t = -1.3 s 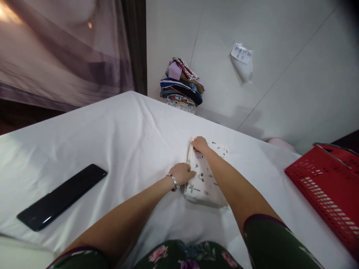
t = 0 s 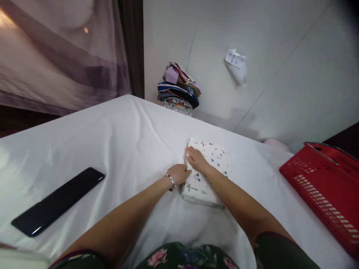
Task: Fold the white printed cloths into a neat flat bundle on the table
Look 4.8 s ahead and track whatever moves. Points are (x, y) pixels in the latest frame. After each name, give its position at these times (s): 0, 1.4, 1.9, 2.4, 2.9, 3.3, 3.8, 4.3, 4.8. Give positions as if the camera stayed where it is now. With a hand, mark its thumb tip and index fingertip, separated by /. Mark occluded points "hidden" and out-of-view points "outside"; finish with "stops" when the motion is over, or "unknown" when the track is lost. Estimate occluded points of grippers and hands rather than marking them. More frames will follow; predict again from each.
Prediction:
folded white printed cloths: (205, 172) (210, 172) (209, 172) (209, 172) (209, 172) (206, 173) (208, 172) (210, 173) (213, 175)
left hand: (190, 170)/(186, 175) (192, 168)/(185, 168) (201, 167)/(196, 155) (204, 149)/(197, 140) (202, 149)/(194, 140) (202, 149)/(195, 140) (202, 149)/(196, 141) (200, 146)/(196, 141) (190, 182)/(185, 177)
right hand: (187, 155)/(184, 149) (208, 202)/(204, 184) (203, 200)/(202, 183) (203, 201)/(202, 183) (227, 165)/(223, 161) (218, 144)/(218, 147) (220, 147)/(223, 146) (231, 185)/(235, 176) (234, 195)/(236, 182)

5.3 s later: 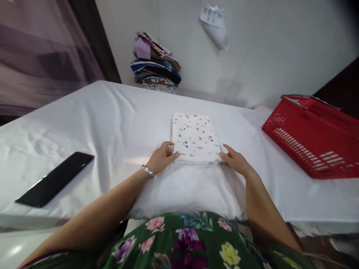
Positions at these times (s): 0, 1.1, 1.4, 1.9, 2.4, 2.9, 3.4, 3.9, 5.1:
folded white printed cloths: (195, 139) (196, 140) (194, 140) (195, 140) (194, 141) (193, 140) (190, 140) (190, 141) (188, 143)
left hand: (179, 154)/(175, 146) (174, 162)/(178, 150) (175, 161)/(174, 155) (174, 161)/(173, 161) (172, 163)/(171, 162) (172, 154)/(172, 154) (175, 156)/(175, 158) stops
right hand: (221, 155)/(223, 145) (225, 161)/(219, 152) (223, 162)/(217, 151) (184, 164)/(178, 151) (177, 165)/(173, 151) (179, 162)/(174, 147) (174, 141)/(172, 133) (172, 127)/(173, 123) (174, 120)/(169, 117)

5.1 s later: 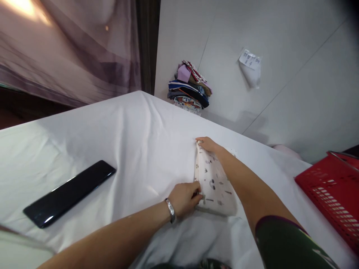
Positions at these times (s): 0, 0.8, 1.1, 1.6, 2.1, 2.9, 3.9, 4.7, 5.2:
folded white printed cloths: (216, 179) (219, 178) (218, 178) (223, 178) (225, 181) (220, 177) (219, 177) (223, 176) (225, 179)
left hand: (201, 196)/(199, 196) (201, 195)/(199, 196) (201, 194)/(199, 195) (201, 194)/(199, 196) (203, 195)/(199, 197) (219, 158)/(211, 149) (215, 158)/(207, 148) (219, 177)/(210, 162) (217, 176)/(211, 164)
right hand: (200, 144)/(195, 140) (193, 155)/(198, 146) (190, 162)/(195, 151) (194, 174)/(192, 164) (220, 210)/(215, 189) (239, 160)/(240, 158) (236, 159)/(239, 156) (248, 195)/(250, 184) (252, 197)/(254, 183)

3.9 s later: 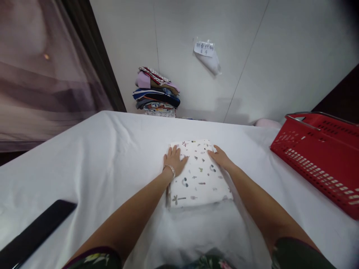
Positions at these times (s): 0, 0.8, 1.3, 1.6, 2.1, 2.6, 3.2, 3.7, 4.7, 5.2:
left hand: (187, 157)/(180, 149) (192, 174)/(184, 161) (188, 175)/(183, 164) (177, 189)/(172, 187) (178, 198)/(170, 204) (178, 195)/(173, 199) (176, 182)/(175, 179) (173, 183)/(173, 178) (173, 163)/(174, 163) (174, 155)/(175, 156)
right hand: (209, 151)/(214, 146) (222, 182)/(225, 170) (223, 184)/(225, 169) (202, 213)/(197, 191) (203, 211)/(196, 191) (192, 216)/(186, 192) (186, 214)/(181, 192) (172, 213)/(173, 182) unknown

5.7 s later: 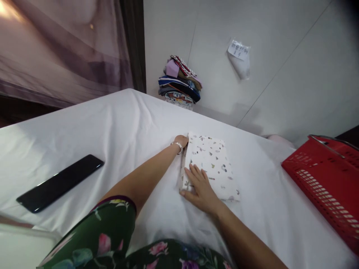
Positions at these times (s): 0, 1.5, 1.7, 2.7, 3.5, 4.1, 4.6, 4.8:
folded white printed cloths: (209, 167) (208, 165) (207, 166) (203, 166) (206, 167) (208, 166) (223, 175) (223, 176)
right hand: (183, 192)/(186, 169) (181, 176)/(181, 161) (182, 176)/(179, 161) (193, 152)/(197, 144) (220, 156)/(225, 150) (233, 183)/(234, 177) unknown

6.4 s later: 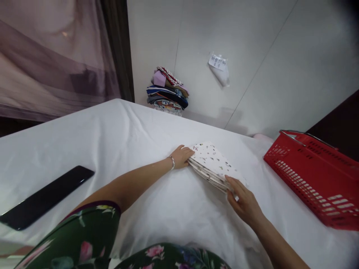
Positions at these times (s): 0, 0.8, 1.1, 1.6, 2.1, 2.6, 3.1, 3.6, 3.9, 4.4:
folded white printed cloths: (214, 167) (217, 168) (220, 167) (190, 182) (191, 179) (191, 176) (192, 177) stops
left hand: (189, 163)/(195, 154) (187, 151)/(196, 144) (184, 132)/(195, 117) (177, 144)/(181, 141) (178, 159)/(180, 154) (169, 189)/(177, 185) (168, 162)/(168, 163) (175, 154)/(171, 148) (176, 152)/(172, 147) (175, 147)/(171, 147)
right hand: (230, 192)/(225, 176) (246, 182)/(243, 169) (271, 169)/(266, 154) (220, 157)/(217, 153) (224, 162)/(222, 158) (216, 179)/(208, 173) (208, 156)/(205, 157) stops

